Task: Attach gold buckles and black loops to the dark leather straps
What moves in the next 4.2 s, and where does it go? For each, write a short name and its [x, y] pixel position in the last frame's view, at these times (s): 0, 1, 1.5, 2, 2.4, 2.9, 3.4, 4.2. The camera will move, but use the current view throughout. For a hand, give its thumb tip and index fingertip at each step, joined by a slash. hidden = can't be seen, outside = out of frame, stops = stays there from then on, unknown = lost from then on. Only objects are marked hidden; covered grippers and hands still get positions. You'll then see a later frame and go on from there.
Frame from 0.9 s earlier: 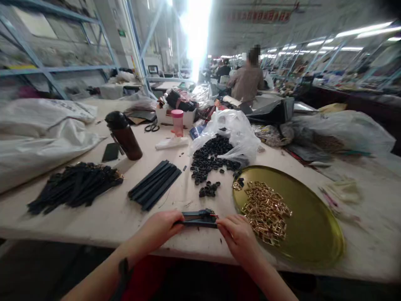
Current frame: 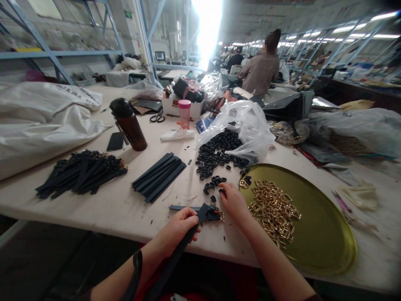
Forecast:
dark leather strap: [185, 239] [207, 223] [211, 228] [211, 219] [210, 218] [209, 215] [205, 216] [210, 230]
gold buckle: hidden hidden hidden hidden [242, 193] [240, 194] [219, 219] [225, 219]
small black loop: [221, 190] [218, 218] [218, 223] hidden hidden hidden hidden hidden
left hand: [199, 219]/[197, 219] [214, 222]/[215, 231] [212, 233]/[216, 226] [210, 221]/[209, 228] [212, 223]/[208, 230] [211, 223]/[212, 226] [218, 220]/[215, 221] [208, 232]/[209, 242]
right hand: [222, 192]/[217, 186] [224, 215]/[220, 214] [221, 220]/[222, 207] [254, 188]/[250, 186] [242, 192]/[242, 192] [239, 196]/[241, 200] [221, 221]/[217, 222] [229, 220]/[228, 215]

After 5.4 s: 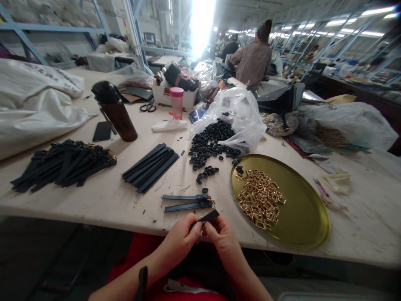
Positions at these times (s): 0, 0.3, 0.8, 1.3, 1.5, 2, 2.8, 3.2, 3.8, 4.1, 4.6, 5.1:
dark leather strap: [206, 219] [205, 221] [194, 207] [191, 202] [196, 201] [199, 218] [199, 222] [196, 227] [201, 233] [201, 237] [200, 239] [203, 244]
gold buckle: [202, 222] [200, 222] hidden hidden hidden hidden hidden [203, 223] [214, 229] [214, 231] [214, 234] hidden
small black loop: [205, 191] [205, 191] [204, 191] [208, 186] [205, 196] [204, 217] [202, 222] hidden hidden hidden hidden hidden
left hand: [202, 223]/[201, 235] [204, 226]/[200, 238] [199, 213]/[198, 218] [194, 204]/[193, 212] [197, 201]/[199, 208] [203, 220]/[207, 227] [198, 223]/[200, 213] [198, 226]/[196, 225] [207, 241]/[205, 232] [202, 246]/[206, 230] [201, 251]/[205, 240] [201, 246]/[199, 254]
right hand: [203, 221]/[202, 219] [203, 222]/[204, 222] [208, 192]/[204, 193] [209, 187]/[208, 189] [208, 193]/[207, 198] [206, 216]/[205, 216] [213, 211]/[204, 219] [201, 225]/[205, 232] [206, 229]/[207, 232] [205, 227]/[204, 232] [205, 232]/[205, 238] [207, 236]/[205, 242]

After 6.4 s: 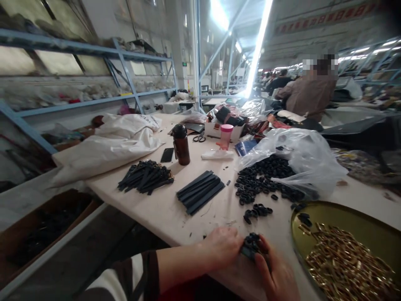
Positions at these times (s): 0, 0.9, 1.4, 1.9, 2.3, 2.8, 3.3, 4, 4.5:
dark leather strap: hidden hidden [231, 220] [239, 237] [248, 244] [251, 250] [249, 265] [260, 251] [266, 258]
small black loop: hidden hidden [256, 217] [262, 232] [260, 241] [260, 248] [255, 262] hidden hidden
left hand: [236, 246]/[237, 245] [216, 192]/[211, 192] [227, 224]/[227, 226] [246, 244]/[246, 249] [250, 245]/[251, 255] [250, 254]/[247, 268] [251, 267]/[253, 281] [262, 257]/[263, 263] [267, 261]/[266, 272]
right hand: [258, 256]/[259, 238] [255, 250]/[252, 241] [259, 224]/[255, 220] [262, 234]/[262, 236] [262, 238]/[260, 241] [265, 245]/[259, 238] [260, 260]/[256, 257] [264, 260]/[257, 258] [306, 221]/[308, 221]

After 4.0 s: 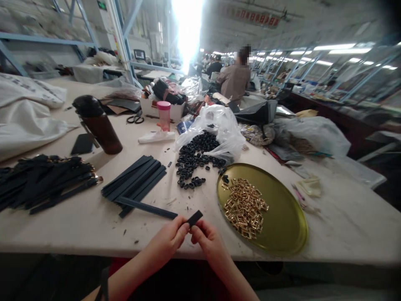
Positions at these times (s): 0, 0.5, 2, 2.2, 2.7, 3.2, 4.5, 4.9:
dark leather strap: [190, 222] [197, 225] [186, 215] [185, 226] [188, 232] [192, 229] [190, 233] [191, 233]
gold buckle: hidden hidden [193, 222] [195, 218] [196, 225] [188, 228] [186, 235] [188, 239]
left hand: [191, 226]/[194, 230] [197, 227]/[197, 235] [189, 215]/[190, 226] [190, 228]/[188, 235] [191, 235]/[192, 241] [193, 230]/[190, 240] [192, 240]/[187, 244] [191, 234]/[187, 243]
right hand: [193, 228]/[189, 228] [226, 183]/[227, 183] [193, 223]/[193, 216] [200, 216]/[201, 213] [198, 223]/[197, 220] [195, 225]/[195, 232] [187, 242]/[187, 234] [189, 240]/[189, 234]

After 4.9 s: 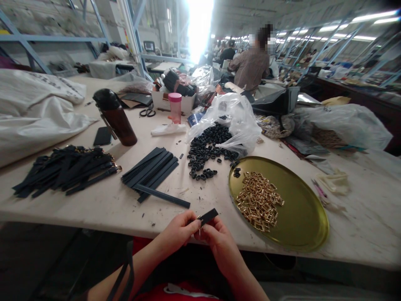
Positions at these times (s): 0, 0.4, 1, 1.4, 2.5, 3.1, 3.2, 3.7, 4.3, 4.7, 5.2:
dark leather strap: [203, 219] [203, 218] [207, 215] [204, 203] [197, 222] [200, 220] [199, 221] [200, 224] [199, 233] [200, 237] [193, 225]
gold buckle: [200, 225] hidden hidden hidden [203, 220] [213, 215] [213, 214] [213, 219] hidden hidden hidden
small black loop: hidden hidden [235, 169] [213, 199] hidden hidden hidden hidden hidden hidden hidden
left hand: [203, 220]/[199, 229] [205, 223]/[196, 228] [210, 216]/[205, 222] [207, 204]/[206, 210] [201, 222]/[198, 214] [202, 226]/[206, 224] [202, 226]/[206, 221] [201, 228]/[204, 217] [201, 236]/[200, 247] [199, 239]/[197, 255] [193, 226]/[194, 235]
right hand: [202, 225]/[201, 220] [202, 220]/[204, 224] [237, 172]/[235, 173] [213, 199]/[215, 205] [203, 219]/[201, 223] [207, 212]/[213, 218] [205, 213]/[208, 212] [204, 216]/[207, 220] [204, 227]/[204, 233] [207, 233]/[204, 236] [199, 221]/[193, 216]

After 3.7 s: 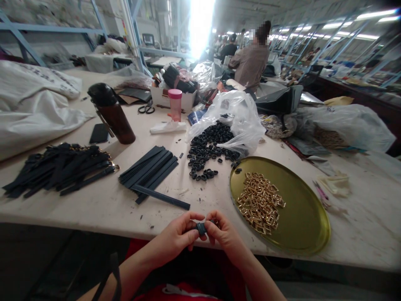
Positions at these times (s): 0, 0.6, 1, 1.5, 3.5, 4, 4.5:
dark leather strap: [200, 228] [199, 238] [200, 243] [193, 229] hidden hidden hidden
dark leather strap: [162, 196] [162, 196] [162, 196] [162, 196] hidden hidden [195, 192]
pink thread snips: [321, 191] [321, 191] [321, 191] [321, 191] [321, 191] [321, 183] [317, 173]
left hand: [201, 233]/[205, 221] [201, 242]/[200, 252] [199, 244]/[197, 261] [193, 230]/[194, 240] unknown
right hand: [204, 220]/[207, 224] [205, 232]/[204, 237] [208, 238]/[204, 240] [199, 225]/[193, 219] [233, 192]/[226, 202] [319, 181]/[321, 181] [308, 176]/[302, 177]

